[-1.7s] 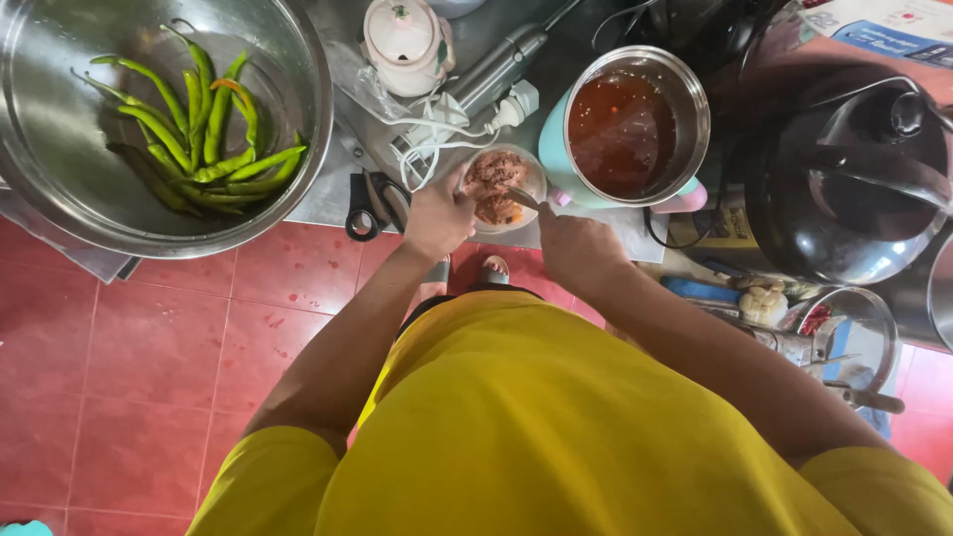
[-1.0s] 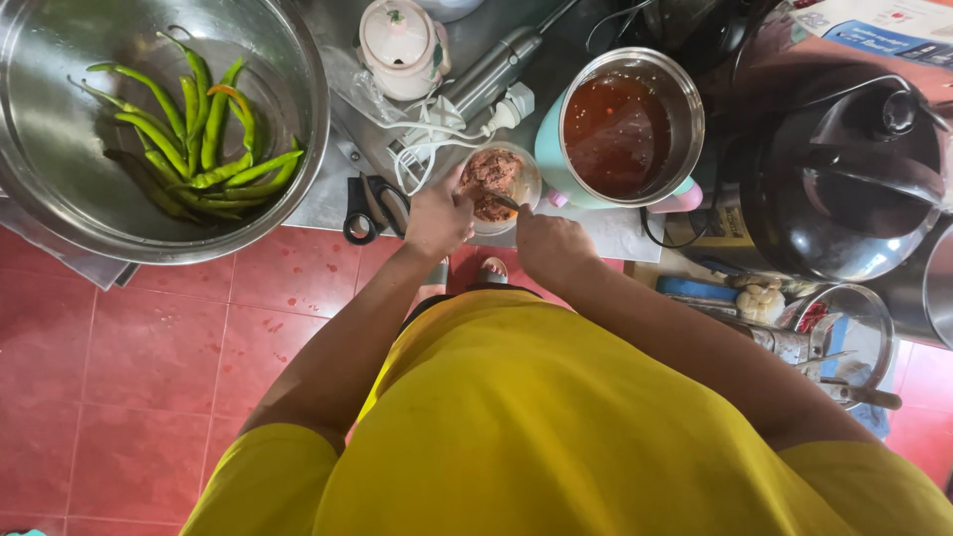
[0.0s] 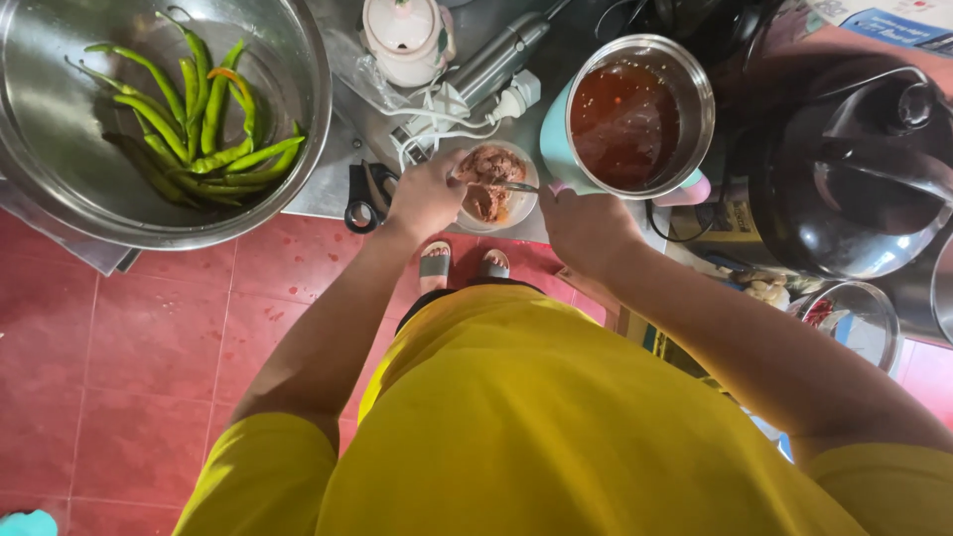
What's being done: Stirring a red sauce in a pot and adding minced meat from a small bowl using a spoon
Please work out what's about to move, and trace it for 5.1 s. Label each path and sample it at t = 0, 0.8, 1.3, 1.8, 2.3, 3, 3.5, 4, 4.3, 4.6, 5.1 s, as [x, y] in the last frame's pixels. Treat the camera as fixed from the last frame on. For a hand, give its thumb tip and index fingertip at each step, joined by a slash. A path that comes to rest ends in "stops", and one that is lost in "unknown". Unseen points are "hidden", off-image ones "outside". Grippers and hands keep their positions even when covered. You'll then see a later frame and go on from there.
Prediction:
metal spoon: [511, 186] [496, 203] [510, 204] [632, 140] [675, 140] [655, 133] [629, 141] [623, 104] [620, 154] [620, 128] [630, 127]
left hand: [458, 182]/[471, 157] [453, 173]/[469, 154] [458, 167]/[470, 157] [450, 189]/[451, 173] [434, 202]/[437, 190] [434, 209]/[438, 195] [592, 194]/[641, 176] [607, 141]/[609, 132] [611, 189]/[602, 181] [619, 172]/[597, 169] [590, 156]/[595, 148]
right hand: [567, 223]/[551, 203] [515, 213]/[515, 222] [533, 218]/[527, 218] [651, 201]/[630, 179] [710, 173]/[701, 142] [686, 190]/[678, 164] [629, 232]/[627, 191] [649, 322]/[661, 281] [649, 327]/[656, 292] stops

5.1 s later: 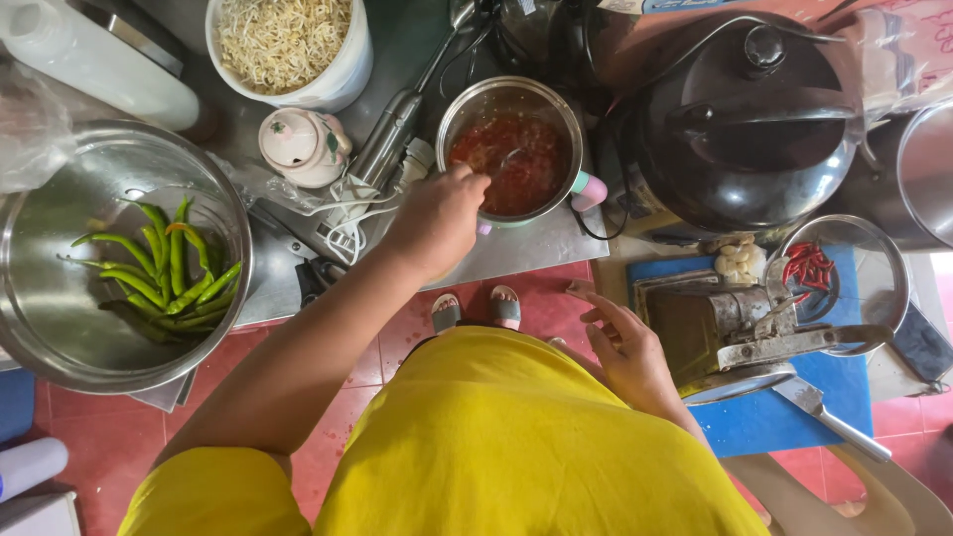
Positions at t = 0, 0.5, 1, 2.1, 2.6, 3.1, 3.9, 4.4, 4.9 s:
metal spoon: [503, 161] [486, 148] [462, 182] [503, 187] [479, 134] [506, 183] [500, 186] [476, 129] [480, 188]
left hand: [476, 197]/[484, 188] [459, 189]/[458, 190] [430, 202]/[429, 207] [471, 220]/[474, 224] [443, 188]/[446, 184] [472, 219]/[475, 224] [468, 220]/[468, 227] [445, 164]/[443, 165] [446, 211]/[449, 217]
right hand: [593, 331]/[589, 297] [595, 330]/[590, 298] [593, 339]/[589, 303] [586, 337]/[579, 304] [590, 334]/[580, 324] [584, 332]/[589, 351] [582, 362]/[590, 362] [585, 359]/[578, 351] [599, 342]/[589, 347]

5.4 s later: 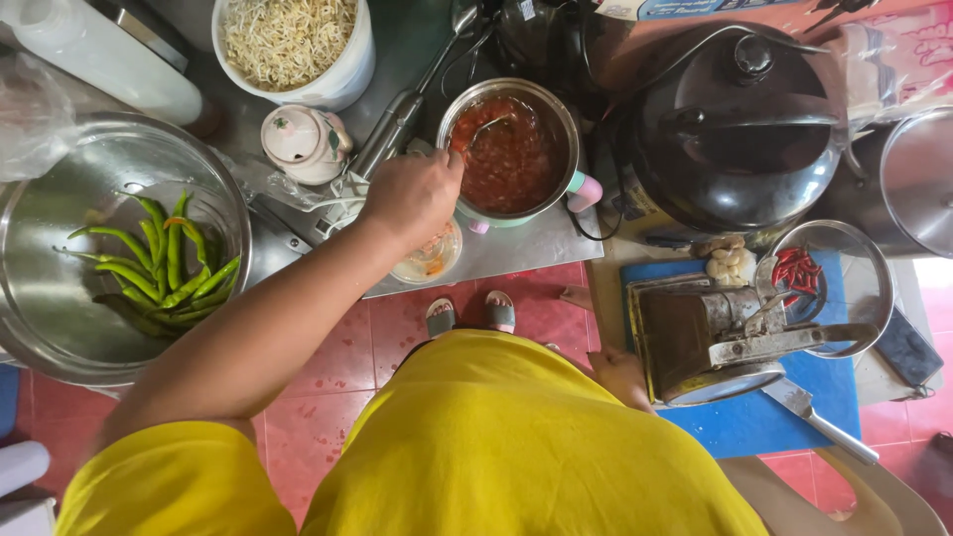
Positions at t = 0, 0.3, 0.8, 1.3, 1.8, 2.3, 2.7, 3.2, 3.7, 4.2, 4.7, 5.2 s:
metal spoon: [479, 131] [497, 156] [495, 141] [502, 171] [476, 130] [484, 193] [479, 139] [502, 176] [484, 128] [480, 179] [479, 135] [507, 182]
left hand: [442, 183]/[445, 175] [466, 199]/[469, 203] [460, 187]/[461, 186] [468, 210]/[469, 213] [440, 177]/[441, 176] [455, 214]/[452, 223] [448, 178]/[450, 176] [468, 208]/[471, 212] [450, 169]/[451, 169] [446, 211]/[448, 212] [444, 183]/[449, 171] [469, 221]/[472, 220]

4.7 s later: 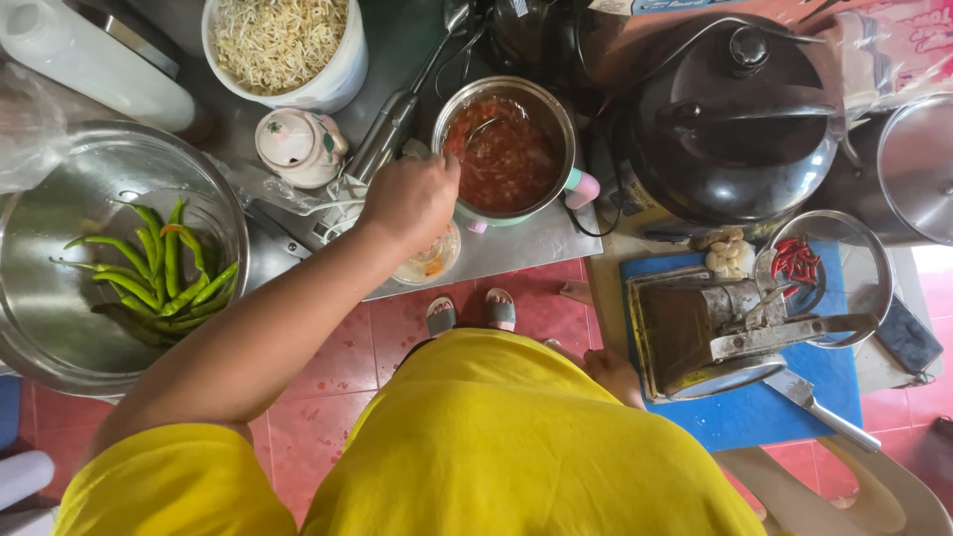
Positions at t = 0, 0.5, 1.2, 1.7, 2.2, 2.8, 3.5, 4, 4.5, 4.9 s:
metal spoon: [475, 134] [504, 181] [484, 167] [491, 134] [501, 177] [464, 132] [496, 187] [476, 133] [502, 181] [479, 133]
left hand: [441, 184]/[446, 171] [467, 221]/[470, 220] [448, 217]/[452, 215] [459, 179]/[460, 173] [464, 210]/[467, 217] [438, 171]/[434, 177] [461, 216]/[458, 220] [447, 188]/[446, 184] [471, 218]/[473, 214] [445, 186]/[446, 179]
right hand: [581, 357]/[584, 360] [590, 356]/[592, 365] [600, 350]/[596, 341] stops

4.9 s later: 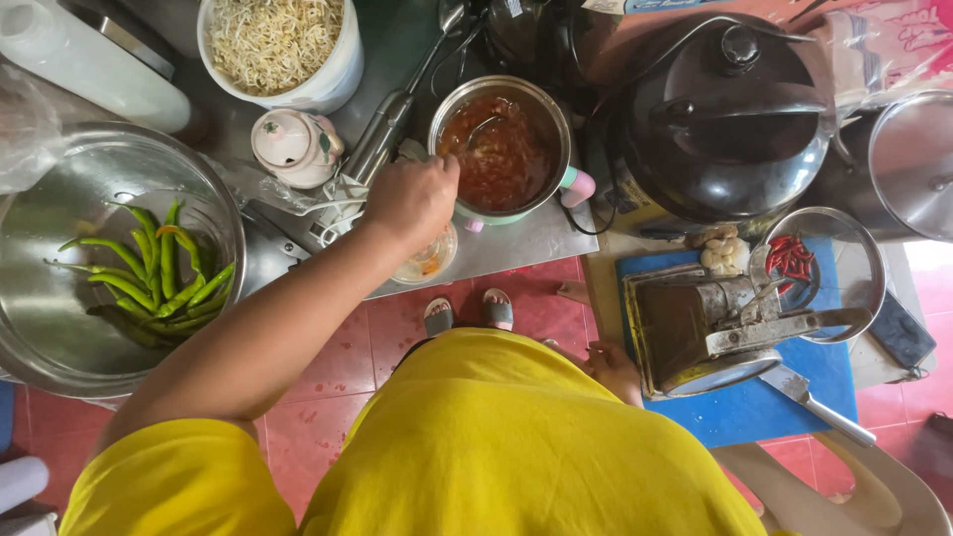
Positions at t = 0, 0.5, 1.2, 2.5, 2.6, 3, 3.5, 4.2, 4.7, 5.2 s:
metal spoon: [475, 132] [490, 166] [497, 182] [474, 124] [461, 131] [490, 178] [475, 127] [489, 144] [500, 164] [471, 131]
left hand: [441, 185]/[442, 179] [453, 213]/[456, 212] [464, 218]/[466, 218] [447, 170]/[446, 173] [437, 170]/[436, 179] [461, 214]/[458, 225] [442, 176]/[443, 168] [452, 187]/[456, 183] [465, 210]/[468, 209] [436, 173]/[437, 172]

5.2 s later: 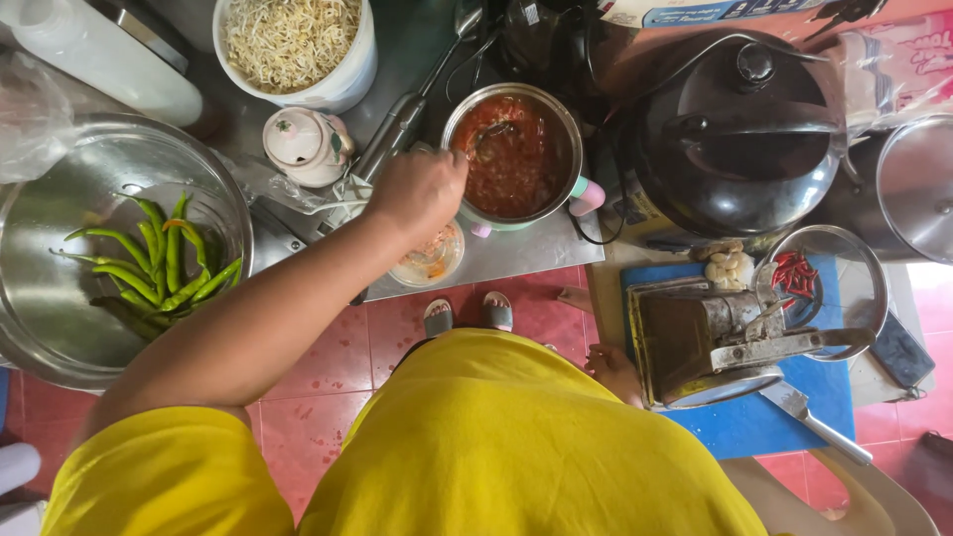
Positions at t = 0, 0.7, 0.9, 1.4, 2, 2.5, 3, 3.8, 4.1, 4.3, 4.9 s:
metal spoon: [484, 137] [496, 160] [483, 132] [514, 189] [473, 152] [489, 166] [507, 161] [504, 148] [510, 178] [494, 145] [499, 188]
left hand: [447, 178]/[448, 177] [456, 200]/[461, 201] [448, 172]/[450, 172] [478, 225]/[479, 225] [444, 197]/[446, 197] [455, 209]/[457, 210] [473, 210]/[477, 207] [471, 196]/[472, 194] [475, 212]/[477, 212] [459, 189]/[458, 189] [483, 213]/[467, 241]

